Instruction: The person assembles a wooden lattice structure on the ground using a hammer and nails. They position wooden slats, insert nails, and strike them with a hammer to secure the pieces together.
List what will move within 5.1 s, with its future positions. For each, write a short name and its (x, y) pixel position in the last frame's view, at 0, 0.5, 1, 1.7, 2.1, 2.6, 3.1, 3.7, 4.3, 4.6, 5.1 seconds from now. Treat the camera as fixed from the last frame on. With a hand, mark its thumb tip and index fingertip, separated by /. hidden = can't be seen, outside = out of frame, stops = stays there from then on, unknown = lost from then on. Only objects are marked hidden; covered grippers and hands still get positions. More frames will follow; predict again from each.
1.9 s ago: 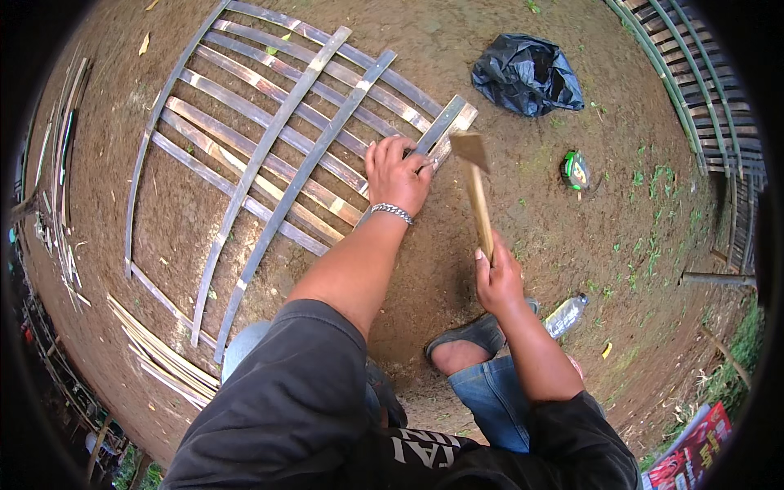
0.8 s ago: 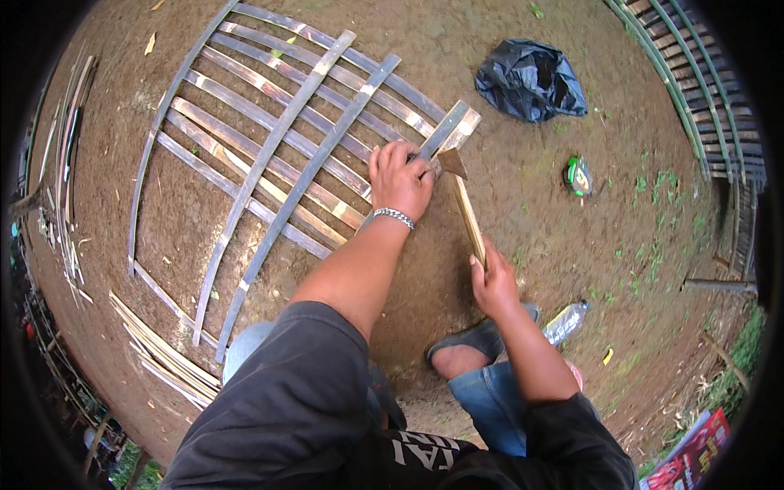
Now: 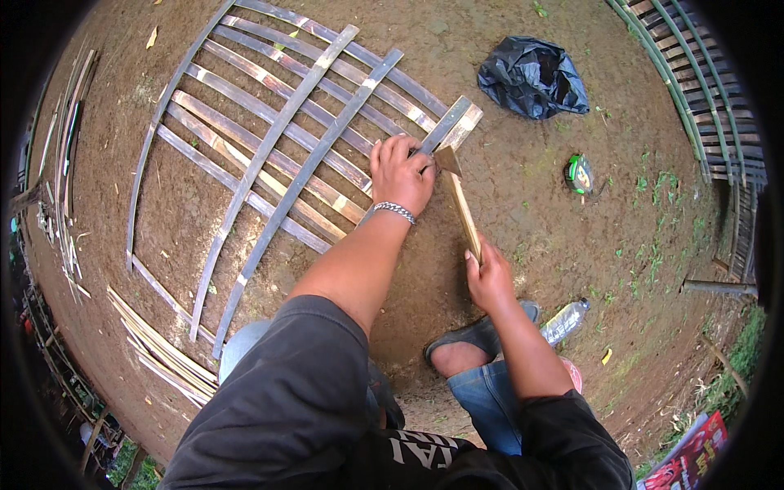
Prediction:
hatchet with wooden handle: (461, 200) (483, 196) (470, 200) (489, 202) (468, 197) (495, 196) (479, 190) (534, 203) stops
left hand: (431, 170)/(429, 165) (426, 170)/(408, 129) (420, 169)/(405, 135) unknown
right hand: (470, 256)/(476, 232) (481, 256)/(489, 232) (471, 250)/(481, 225) (475, 252)/(485, 225) (474, 245)/(485, 221) (475, 243)/(486, 217) (484, 240)/(492, 220) (443, 213)/(453, 195) (420, 194)/(429, 182) stops

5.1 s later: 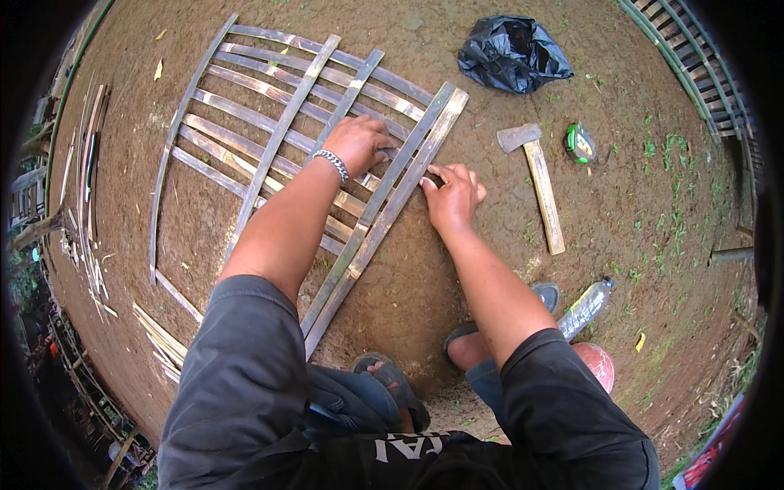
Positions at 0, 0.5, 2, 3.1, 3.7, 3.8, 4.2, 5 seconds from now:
left hand: (380, 156)/(388, 144) (380, 156)/(387, 144) (411, 180)/(386, 147) (409, 182)/(389, 150) (404, 187)/(386, 155) (401, 187)/(383, 156) (408, 185)/(388, 152) (410, 177)/(392, 145)
right hand: (424, 183)/(430, 171) (425, 183)/(430, 172) (428, 185)/(433, 173) (427, 192)/(433, 177) (545, 182)/(556, 161) (546, 142)/(554, 123) (524, 74)/(517, 59) (423, 144)/(425, 140)

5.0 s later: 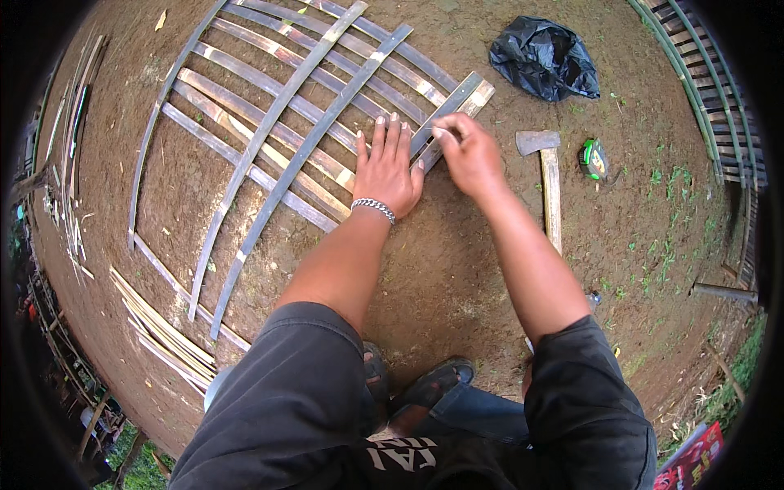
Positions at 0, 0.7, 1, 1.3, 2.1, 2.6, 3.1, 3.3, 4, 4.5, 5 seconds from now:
hatchet with wooden handle: (550, 186) (550, 186) (550, 186) (550, 186) (550, 186) (550, 186) (549, 182) (551, 181) (465, 188) stops
small metal nail: (435, 130) (434, 130) (437, 152) (435, 151) stops
left hand: (417, 162)/(402, 126) (418, 163)/(411, 131) (421, 167)/(421, 138) (421, 162)/(422, 133) (427, 154)/(427, 147) stops
right hand: (438, 131)/(440, 127) (434, 130)/(437, 128) (443, 153)/(447, 152) (446, 147)/(447, 147) (438, 148)/(441, 146) (452, 152)/(460, 138) (544, 235)/(565, 213) (548, 229)/(565, 210) (477, 245)/(484, 219) stops

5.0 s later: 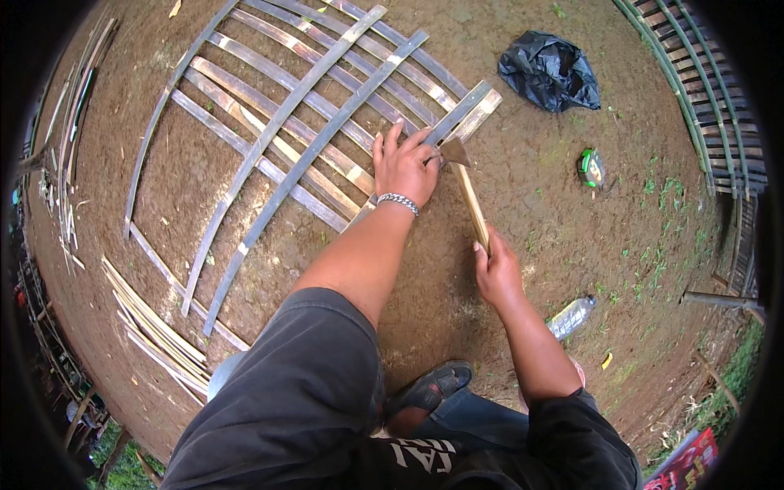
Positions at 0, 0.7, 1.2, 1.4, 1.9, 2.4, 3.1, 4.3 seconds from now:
hatchet with wooden handle: (467, 194) (477, 190) (490, 201) (493, 221) (482, 233) (472, 205) (472, 195) (476, 195)
left hand: (437, 159)/(434, 156) (436, 159)/(434, 157) (433, 163)/(424, 133) (433, 162)/(411, 116) (433, 164)/(409, 118) stops
right hand: (479, 247)/(486, 220) (481, 246)/(488, 219) (486, 258)/(496, 234) (484, 275)/(496, 255) (476, 286)/(486, 267) (472, 262)/(482, 238) (486, 246)/(492, 217) (487, 243)/(493, 215)

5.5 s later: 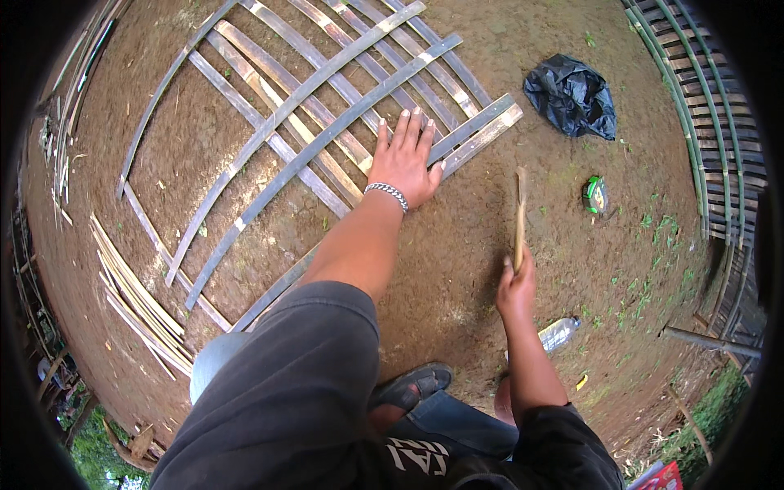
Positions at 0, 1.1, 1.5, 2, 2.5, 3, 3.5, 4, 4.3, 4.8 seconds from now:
hatchet with wooden handle: (521, 220) (531, 237) stops
left hand: (438, 162)/(427, 124) (383, 151)/(400, 140) (392, 149)/(409, 139) (396, 149)/(408, 137) stops
right hand: (507, 261)/(522, 244) (422, 195)/(437, 181) (426, 190)/(440, 177) (427, 187)/(440, 175) unknown

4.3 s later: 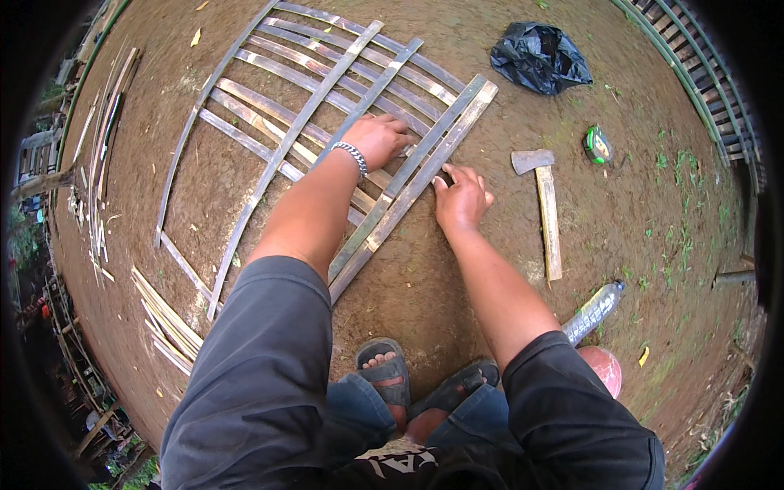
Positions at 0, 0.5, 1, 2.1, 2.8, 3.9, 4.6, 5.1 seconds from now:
small metal nail: hidden hidden hidden hidden hidden hidden (560, 104) (466, 207)
left hand: (396, 149)/(410, 140) (394, 148)/(409, 140) (411, 148)/(404, 119) (411, 155)/(387, 137) (409, 157)/(388, 136) (418, 160)/(398, 139) (415, 157)/(400, 135) (409, 153)/(400, 135)
right hand: (436, 182)/(445, 168) (436, 182)/(445, 168) (435, 182)/(444, 168) (434, 194)/(444, 177) (479, 151)/(492, 135) (552, 75)/(549, 72) (570, 93)/(569, 90) (472, 210)/(470, 208)

